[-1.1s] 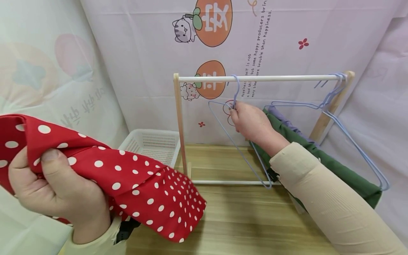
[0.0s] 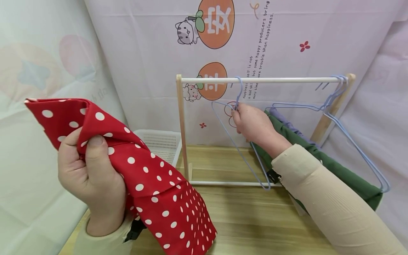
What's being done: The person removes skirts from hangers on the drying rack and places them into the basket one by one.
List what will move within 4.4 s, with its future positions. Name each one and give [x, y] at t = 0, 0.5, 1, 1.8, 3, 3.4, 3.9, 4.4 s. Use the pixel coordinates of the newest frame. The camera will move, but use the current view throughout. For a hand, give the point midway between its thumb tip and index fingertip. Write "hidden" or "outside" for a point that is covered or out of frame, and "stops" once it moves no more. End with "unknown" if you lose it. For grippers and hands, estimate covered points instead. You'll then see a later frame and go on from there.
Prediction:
red polka-dot skirt: [147, 184] [159, 181] [164, 178] [159, 181] [153, 182] [151, 179] [151, 176] [155, 173]
left hand: [100, 128] [124, 122] [147, 117] [163, 103] [156, 129] [153, 130] [136, 115] [130, 101]

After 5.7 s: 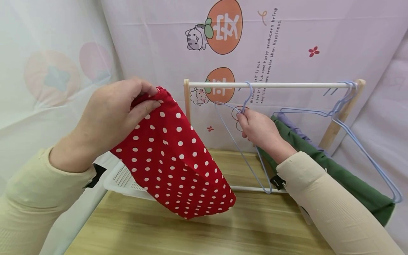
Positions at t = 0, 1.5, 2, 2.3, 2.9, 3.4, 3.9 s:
red polka-dot skirt: [173, 161] [156, 181] [154, 161] [149, 164] [115, 189] [125, 176] [133, 170]
left hand: [160, 98] [156, 126] [143, 104] [147, 100] [134, 142] [116, 126] [125, 104]

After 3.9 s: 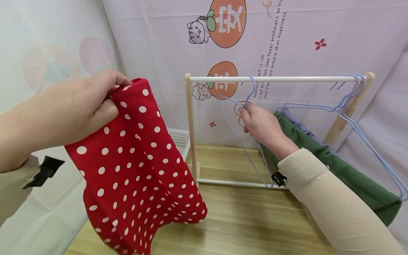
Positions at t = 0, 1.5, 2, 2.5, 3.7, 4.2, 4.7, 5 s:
red polka-dot skirt: [134, 166] [127, 119] hidden hidden [144, 138] [146, 127] [146, 113] [155, 114]
left hand: [126, 99] [93, 43] unknown

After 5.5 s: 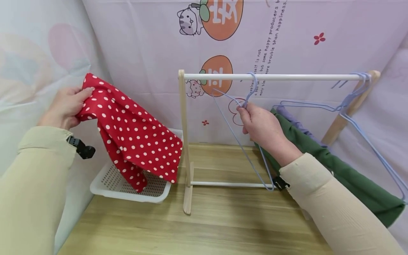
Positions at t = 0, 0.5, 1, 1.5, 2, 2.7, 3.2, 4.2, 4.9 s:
red polka-dot skirt: [131, 133] [123, 133] [146, 129] [142, 138] [121, 144] [128, 157] [136, 164] [149, 171] [146, 174]
left hand: [100, 87] [96, 87] [128, 80] [119, 94] [91, 106] [116, 107] [138, 121] [166, 152] [171, 162]

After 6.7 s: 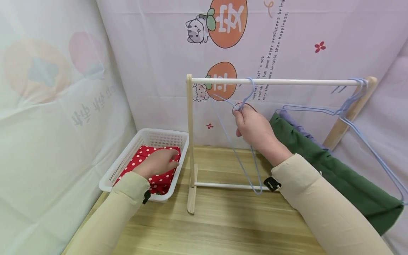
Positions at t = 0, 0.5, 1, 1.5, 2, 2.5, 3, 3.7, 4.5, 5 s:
blue wire hanger: [240, 138] [236, 139] [234, 139] [231, 140] [228, 139] [224, 139] [216, 139] [211, 139] stops
left hand: [183, 160] [184, 144] [187, 131] [196, 123] [202, 129] [201, 131] stops
right hand: [240, 116] [235, 118] [233, 118] [230, 118] [226, 117] [220, 117] [212, 118] [207, 117] [205, 114] [213, 110]

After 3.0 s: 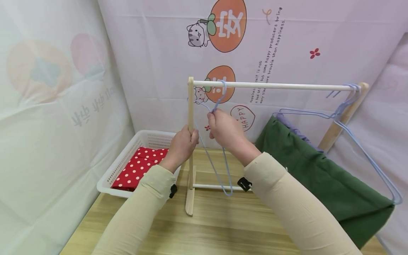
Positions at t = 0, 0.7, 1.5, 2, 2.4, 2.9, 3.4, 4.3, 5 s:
right hand: [213, 119] [208, 119] [206, 116] [214, 112] [230, 112] [256, 110] [289, 112] [345, 121] [346, 128]

